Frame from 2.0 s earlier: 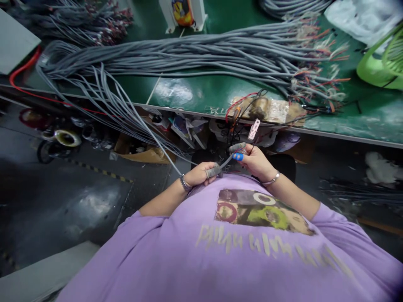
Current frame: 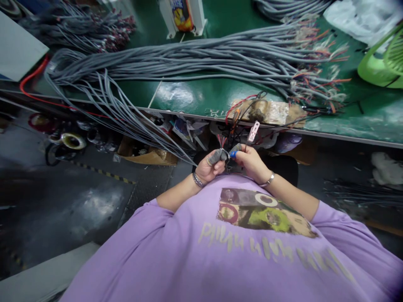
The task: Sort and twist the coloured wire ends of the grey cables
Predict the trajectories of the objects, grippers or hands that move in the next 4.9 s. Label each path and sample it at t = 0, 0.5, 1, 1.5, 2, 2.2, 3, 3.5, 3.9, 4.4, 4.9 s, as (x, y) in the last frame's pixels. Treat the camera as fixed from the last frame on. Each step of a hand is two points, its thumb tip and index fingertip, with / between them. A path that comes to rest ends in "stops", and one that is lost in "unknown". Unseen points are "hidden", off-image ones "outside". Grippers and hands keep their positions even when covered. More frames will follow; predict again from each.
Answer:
grey cable with coloured wire ends: (223, 153) (223, 154) (222, 151) (224, 152) (226, 152) (224, 151) (226, 163) (230, 167) (240, 144) (246, 142) (247, 145)
left hand: (222, 149)/(222, 159) (225, 153)/(225, 160) (221, 147)/(221, 157) (224, 151)/(224, 157) (226, 151)/(225, 158) (222, 150)/(223, 157) (223, 161)/(225, 168) (229, 172)/(228, 168) (242, 148)/(238, 147) (248, 145)/(244, 146) (250, 150)/(244, 151)
right hand: (230, 153)/(234, 156) (226, 150)/(230, 137) (231, 148)/(233, 144) (232, 144)/(230, 140) (230, 149)/(232, 142) (233, 151)/(233, 144) (232, 158)/(232, 163) (248, 142)/(255, 153) (255, 124)/(252, 139) (265, 114)/(251, 133) (268, 116)/(251, 134)

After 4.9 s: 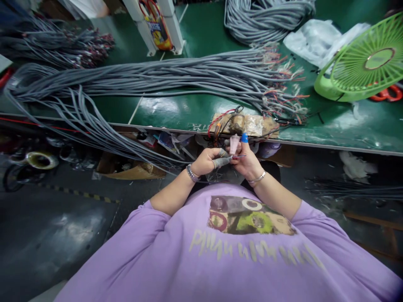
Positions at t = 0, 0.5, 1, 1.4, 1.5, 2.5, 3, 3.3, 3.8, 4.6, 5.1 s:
grey cable with coloured wire ends: (229, 158) (221, 171) (228, 160) (230, 160) (230, 159) (224, 177) (223, 182) (224, 178) (215, 165) (215, 165) (213, 177)
left hand: (232, 163)/(228, 163) (222, 174)/(220, 172) (231, 163)/(227, 162) (234, 165)/(229, 163) (233, 164)/(228, 163) (226, 183)/(223, 180) (224, 186)/(222, 182) (226, 185)/(221, 180) (215, 167)/(217, 169) (213, 168)/(216, 171) (210, 179)/(212, 178)
right hand: (245, 130)/(233, 146) (244, 134)/(233, 150) (240, 129)/(231, 145) (240, 129)/(230, 144) (239, 129)/(230, 144) (228, 169)/(227, 168) (231, 156)/(240, 161) (243, 154)/(238, 168) (233, 167)/(229, 165) (225, 164)/(228, 168) (239, 160)/(246, 161)

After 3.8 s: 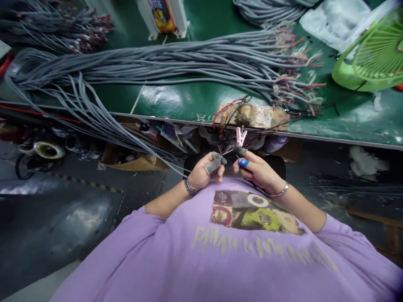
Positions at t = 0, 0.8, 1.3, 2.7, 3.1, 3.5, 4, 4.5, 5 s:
grey cable with coloured wire ends: (220, 158) (220, 157) (218, 170) (225, 174) (227, 171) (227, 190) (233, 178) (231, 181) (234, 154)
left hand: (221, 159)/(222, 162) (218, 160)/(220, 164) (215, 171)/(217, 171) (224, 177)/(222, 177) (226, 176)/(224, 175) (228, 190)/(228, 191) (228, 184)/(233, 179) (231, 186)/(232, 182) (235, 158)/(233, 156)
right hand: (238, 160)/(234, 157) (230, 157)/(233, 160) (244, 153)/(252, 155) (240, 159)/(236, 156) (235, 165)/(226, 162) (250, 149)/(253, 153) (246, 157)/(245, 170) (251, 148)/(258, 157) (248, 121)/(237, 139)

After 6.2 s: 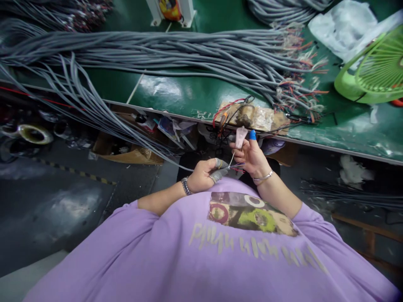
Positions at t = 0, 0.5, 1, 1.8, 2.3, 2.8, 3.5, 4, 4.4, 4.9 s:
grey cable with coloured wire ends: (227, 169) (229, 161) (234, 156) (225, 171) (210, 159) (204, 151) hidden hidden hidden hidden
grey cable with coloured wire ends: hidden hidden hidden hidden hidden hidden hidden hidden (214, 38) (256, 186)
left hand: (229, 173)/(229, 171) (231, 166)/(230, 162) (237, 162)/(233, 159) (229, 175)/(225, 174) (210, 160)/(211, 164) (207, 149)/(210, 159) (213, 101)/(216, 96) (231, 92)/(228, 85) (219, 58)/(213, 63) (248, 187)/(247, 184)
right hand: (250, 127)/(237, 141) (246, 126)/(236, 140) (246, 123)/(236, 138) (234, 162)/(229, 161) (236, 148)/(242, 153) (234, 149)/(238, 154) (352, 109)/(325, 113) (352, 102)/(324, 106) (347, 105)/(332, 110) (346, 106)/(335, 108)

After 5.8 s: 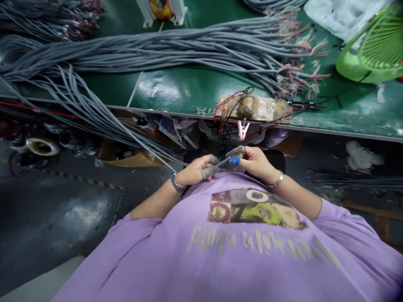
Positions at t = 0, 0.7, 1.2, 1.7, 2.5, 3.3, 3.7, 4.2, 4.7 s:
grey cable with coloured wire ends: (222, 164) (213, 152) (221, 171) (226, 171) (224, 169) (225, 171) (210, 184) (217, 170) (221, 171)
left hand: (223, 171)/(217, 169) (213, 153)/(214, 158) (222, 169)/(220, 173) (229, 175)/(226, 172) (226, 172)/(222, 170) (226, 178)/(222, 175) (206, 185)/(205, 184) (219, 175)/(214, 173) (223, 176)/(217, 175)
right hand: (229, 163)/(230, 160) (232, 160)/(231, 162) (228, 160)/(231, 166) (236, 163)/(241, 170) (240, 164)/(239, 169) (236, 164)/(236, 166) (245, 160)/(249, 163) (238, 165)/(240, 169) (235, 164)/(230, 166)

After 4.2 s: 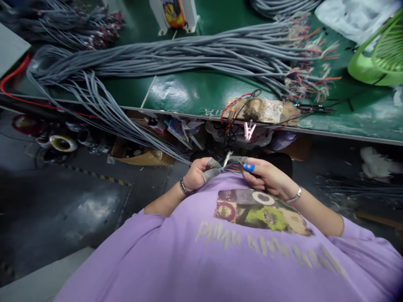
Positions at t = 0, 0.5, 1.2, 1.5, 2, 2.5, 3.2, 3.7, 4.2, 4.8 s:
grey cable with coloured wire ends: (222, 169) (226, 170) (224, 171) (226, 170) (226, 170) (221, 185) (221, 171) (230, 163) (241, 144) (243, 146)
left hand: (224, 174)/(219, 172) (228, 175)/(222, 174) (223, 176)/(221, 175) (228, 177)/(224, 175) (227, 178)/(223, 175) (227, 188)/(224, 185) (220, 171)/(220, 174) (229, 167)/(228, 166) (243, 146)/(240, 146) (246, 150)/(240, 151)
right hand: (243, 164)/(245, 169) (240, 164)/(235, 166) (250, 162)/(257, 167) (241, 166)/(228, 165) (243, 166)/(238, 167) (251, 152)/(262, 159) (230, 167)/(228, 168) (259, 143)/(256, 151) (259, 119)/(252, 134) (252, 113)/(243, 129)

